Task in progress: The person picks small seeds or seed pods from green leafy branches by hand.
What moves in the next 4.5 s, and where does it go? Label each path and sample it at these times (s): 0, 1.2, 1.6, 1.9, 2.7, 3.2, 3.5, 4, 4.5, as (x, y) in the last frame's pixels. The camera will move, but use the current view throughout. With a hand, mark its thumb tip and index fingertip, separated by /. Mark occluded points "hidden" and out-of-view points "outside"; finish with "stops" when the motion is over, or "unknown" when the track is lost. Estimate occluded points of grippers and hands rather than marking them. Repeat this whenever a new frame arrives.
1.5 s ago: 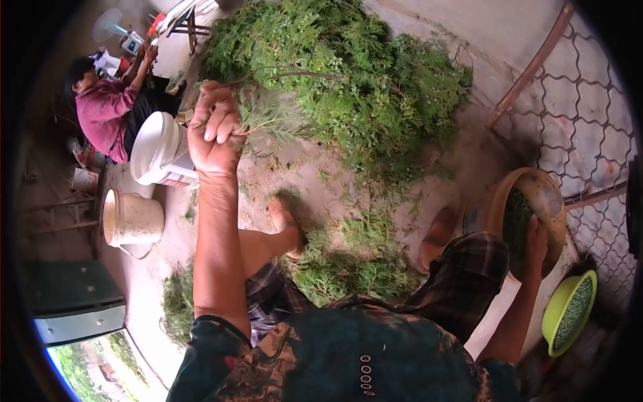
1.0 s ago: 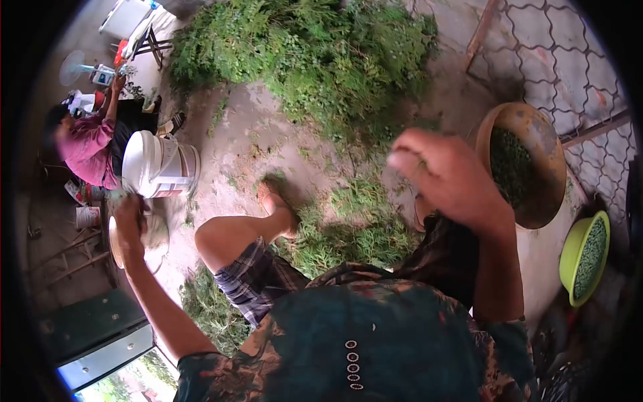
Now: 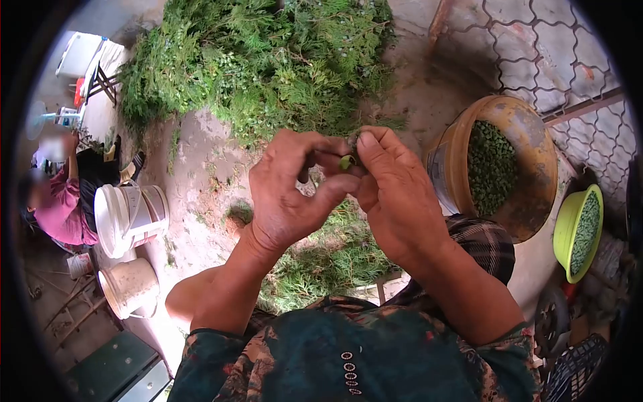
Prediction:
leafy cypress branch with seed pods: hidden hidden (277, 34) (251, 23) (209, 112) (173, 133) (172, 119) (138, 130) (153, 137)
left hand: (343, 158)/(330, 145) (320, 57)/(312, 50) (267, 51)/(267, 49) (236, 56)/(240, 51) (226, 149)/(234, 130) (186, 182)/(195, 145) (175, 153)/(177, 126) (154, 140)/(148, 133) (166, 145)/(159, 140)
right hand: (369, 133)/(349, 139) (357, 283)/(360, 275) (359, 264)/(359, 255) (333, 274)/(335, 266) (225, 123)/(226, 114) (187, 144)/(194, 118) (198, 139)/(206, 133) (168, 165)/(177, 148) (190, 142)/(196, 130)

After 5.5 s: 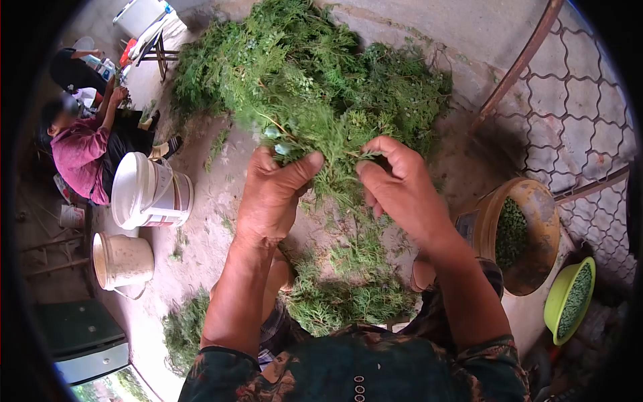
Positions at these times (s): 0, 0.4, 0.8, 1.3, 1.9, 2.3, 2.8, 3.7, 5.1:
leafy cypress branch with seed pods: (316, 139) (332, 147) (322, 136) (327, 148) (331, 147) (349, 155) (356, 152) (356, 179) (344, 160)
handful of green seed pods: hidden hidden hidden hidden hidden (460, 134) hidden hidden (390, 176)
left hand: (320, 157)/(310, 143) (347, 183)/(336, 159) (340, 187)/(332, 164) (333, 162)/(323, 152) (361, 182)/(352, 169) (344, 178)/(344, 170) (356, 191)/(357, 176) (349, 202)/(362, 186) (358, 176)/(356, 157)
right hand: (358, 169)/(362, 167) (432, 123)/(428, 121) (334, 185)/(341, 165) (388, 145)/(387, 144) (368, 159)/(368, 157) (467, 110)/(458, 123) (377, 173)/(378, 161) (376, 175)/(365, 153) (397, 149)/(385, 156)

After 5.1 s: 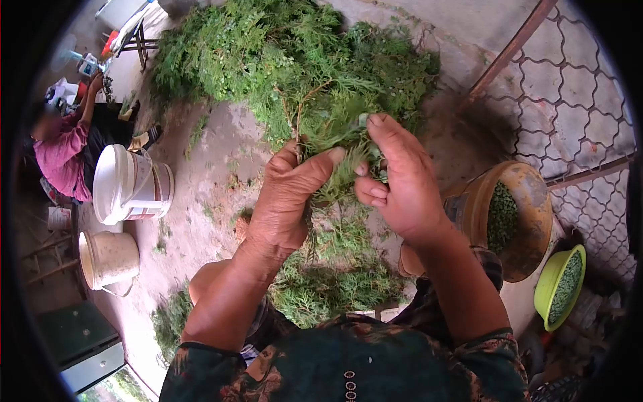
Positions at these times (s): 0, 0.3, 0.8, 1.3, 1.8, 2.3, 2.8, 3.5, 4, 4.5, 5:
leafy cypress branch with seed pods: (320, 136) (325, 138) (343, 157) (342, 158) (337, 158) (336, 146) (338, 161) (361, 104) (374, 112) (351, 104) (377, 130)
handful of green seed pods: (374, 153) (377, 147) (383, 137) (359, 121) (354, 123) (384, 131) (387, 151) hidden hidden (407, 159) hidden
left hand: (336, 153)/(334, 132) (337, 150)/(332, 140) (352, 169)/(333, 128) (361, 167)/(358, 162) (339, 141)/(338, 144) (330, 142)/(331, 144) (330, 154)/(334, 149) (337, 176)/(335, 135) (349, 173)/(341, 135) (330, 160)/(328, 125) (348, 172)/(351, 148)
right hand: (381, 122)/(367, 130) (389, 120)/(371, 131) (399, 109)/(376, 115) (368, 120)/(357, 122) (364, 122)/(346, 128) (399, 113)/(384, 118) (399, 116)/(380, 127) (365, 142)/(362, 149) (365, 147)/(366, 138) (420, 133)/(394, 134) (367, 149)/(370, 148)

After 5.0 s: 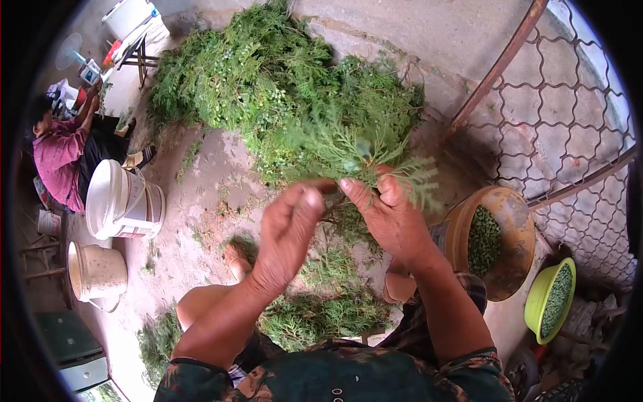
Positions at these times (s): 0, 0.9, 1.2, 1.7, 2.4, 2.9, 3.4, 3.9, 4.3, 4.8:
leafy cypress branch with seed pods: (357, 166) (324, 191) (324, 200) (331, 205) (325, 226) (315, 221) (329, 214) (335, 156) (310, 176) (292, 168)
handful of green seed pods: hidden hidden (434, 168) (427, 164) (416, 159) hidden hidden hidden hidden hidden
left hand: (330, 203)/(334, 182) (310, 180)/(306, 189) (307, 185)/(311, 197) (327, 190)/(322, 205) (302, 194)/(313, 177) (250, 160)/(261, 166) (291, 251)/(317, 236) (308, 195)/(300, 184) (283, 173)/(279, 166) (264, 162)/(262, 156)
right hand: (348, 183)/(351, 181) (346, 187)/(359, 196) (445, 125)/(432, 148) (351, 175)/(343, 178) (424, 139)/(404, 141) (498, 242)/(504, 234) (345, 192)/(305, 185) (339, 178)/(341, 172) (300, 202)/(303, 190) (334, 209)/(334, 194)

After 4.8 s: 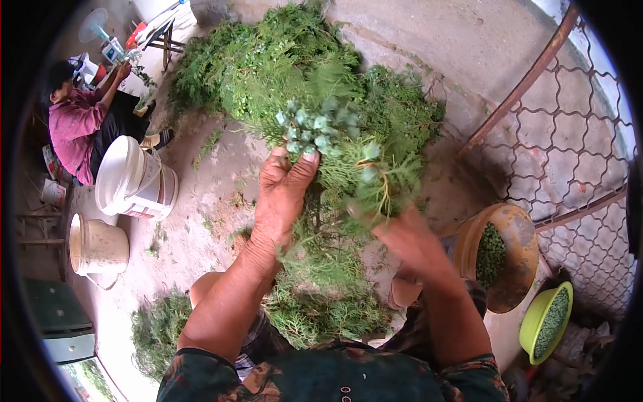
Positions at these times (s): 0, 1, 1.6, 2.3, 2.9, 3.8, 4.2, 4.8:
leafy cypress branch with seed pods: (337, 161) (322, 178) (276, 172) (315, 160) (327, 167) (322, 192) (309, 181) (332, 190)
left hand: (311, 152)/(308, 146) (299, 155)/(278, 139) (245, 166)/(257, 148) (311, 168)/(298, 146) (314, 171)/(313, 151) (306, 165)/(301, 143) (292, 165)/(286, 145) (306, 173)/(310, 158)
right hand: (371, 203)/(368, 191) outside/(399, 396) (375, 182)/(358, 163) (352, 172)/(365, 160) (361, 168)/(371, 165) (350, 171)/(346, 150) (442, 136)/(436, 135) (349, 180)/(342, 163)

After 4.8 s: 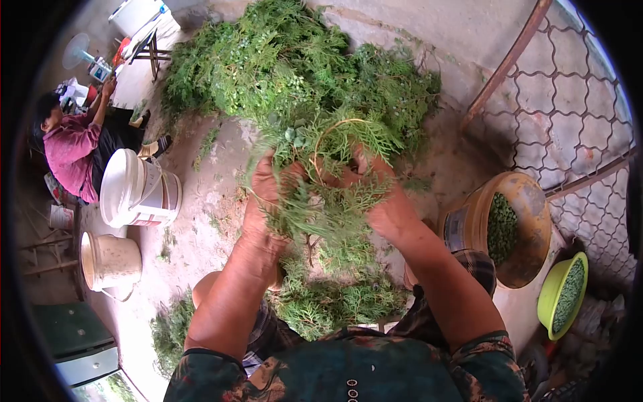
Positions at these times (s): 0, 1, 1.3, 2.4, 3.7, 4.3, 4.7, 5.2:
leafy cypress branch with seed pods: (321, 171) (282, 146) (289, 146) (346, 157) (333, 144) (334, 156) (348, 159) (345, 163)
handful of green seed pods: hidden (444, 159) (468, 127) hidden hidden (358, 132) (406, 126) (461, 122)
left hand: (292, 157)/(297, 142) (254, 138)/(251, 127) (268, 141)/(268, 128) (355, 151)/(318, 130) (340, 155)/(315, 134) (349, 150)/(302, 126) (355, 146)/(310, 124) (343, 144)/(315, 131)
right hand: (337, 158)/(329, 142) (437, 114)/(414, 115) (479, 103)/(459, 102) (366, 137)/(362, 127) (359, 125)/(351, 108) (371, 116)/(355, 101) (378, 125)/(362, 118) (475, 93)/(465, 102)

